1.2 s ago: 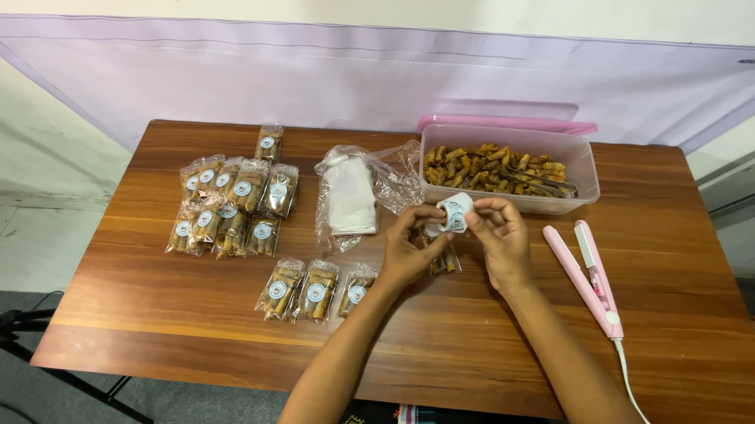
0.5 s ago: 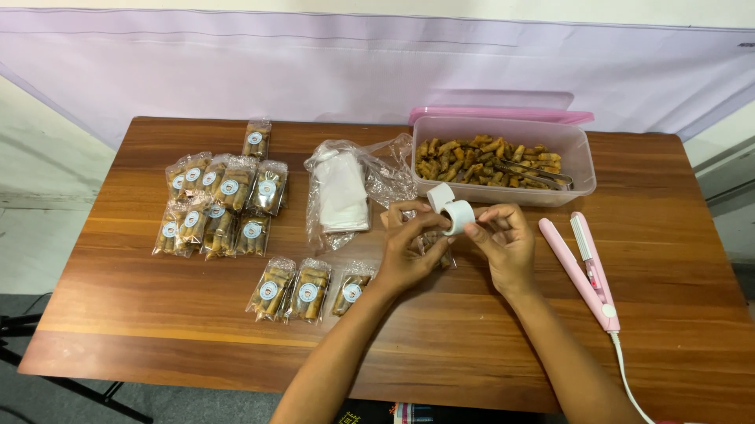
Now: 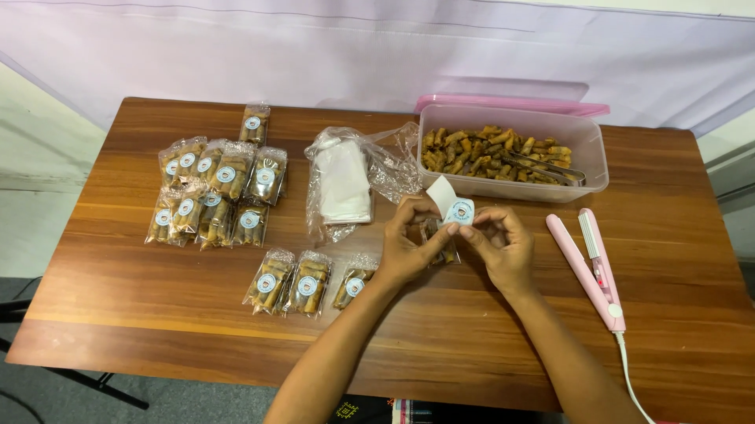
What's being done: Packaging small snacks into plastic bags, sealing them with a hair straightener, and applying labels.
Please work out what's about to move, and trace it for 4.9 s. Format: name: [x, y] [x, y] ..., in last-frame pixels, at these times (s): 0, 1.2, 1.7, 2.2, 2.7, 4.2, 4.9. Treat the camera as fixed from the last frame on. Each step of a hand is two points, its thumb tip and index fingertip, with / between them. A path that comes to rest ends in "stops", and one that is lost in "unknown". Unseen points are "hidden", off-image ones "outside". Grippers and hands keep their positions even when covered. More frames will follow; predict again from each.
roll of label stickers: [455, 211] [448, 207] [447, 209] [423, 191] [393, 179] [387, 186] [387, 186]
round blue label sticker: [461, 212] [461, 219] [463, 216] [464, 211] [433, 182] [442, 238] [443, 240]
left hand: [455, 228]/[439, 210] [451, 223]/[457, 214] [460, 223]/[460, 216] [436, 204]/[430, 192] [399, 194]/[404, 183] [429, 229]/[438, 216] [434, 234]/[439, 211]
right hand: [464, 228]/[478, 224] [461, 222]/[465, 211] [468, 221]/[466, 222] [481, 208]/[486, 206] [435, 184]/[442, 183] [448, 239]/[449, 229] [448, 241]/[447, 232]

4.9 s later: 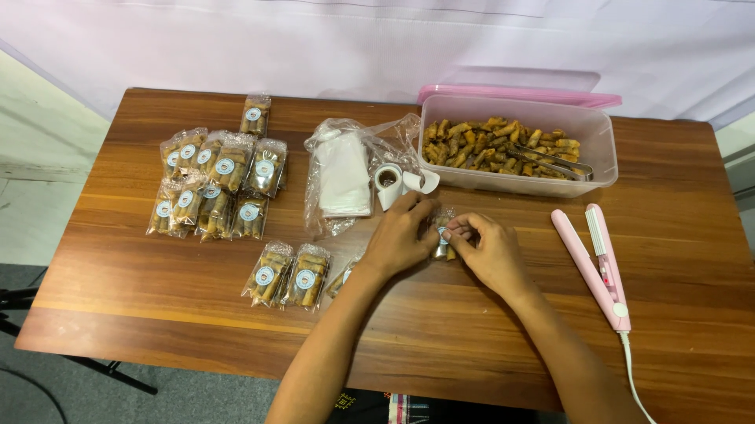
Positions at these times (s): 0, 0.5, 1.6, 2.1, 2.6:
round blue label sticker: [444, 234] [445, 237] [454, 216] [451, 214] [366, 282]
small clear bag of snacks: [444, 237] [445, 236] [455, 216] [451, 215] [363, 277]
left hand: [435, 229]/[441, 205] [438, 237]/[444, 204] [444, 212]/[445, 198] [458, 242]/[449, 195] [369, 298]/[353, 267]
right hand: [449, 236]/[448, 226] [452, 235]/[466, 198] [463, 212]/[484, 180] [459, 214]/[475, 186] [372, 280]/[377, 262]

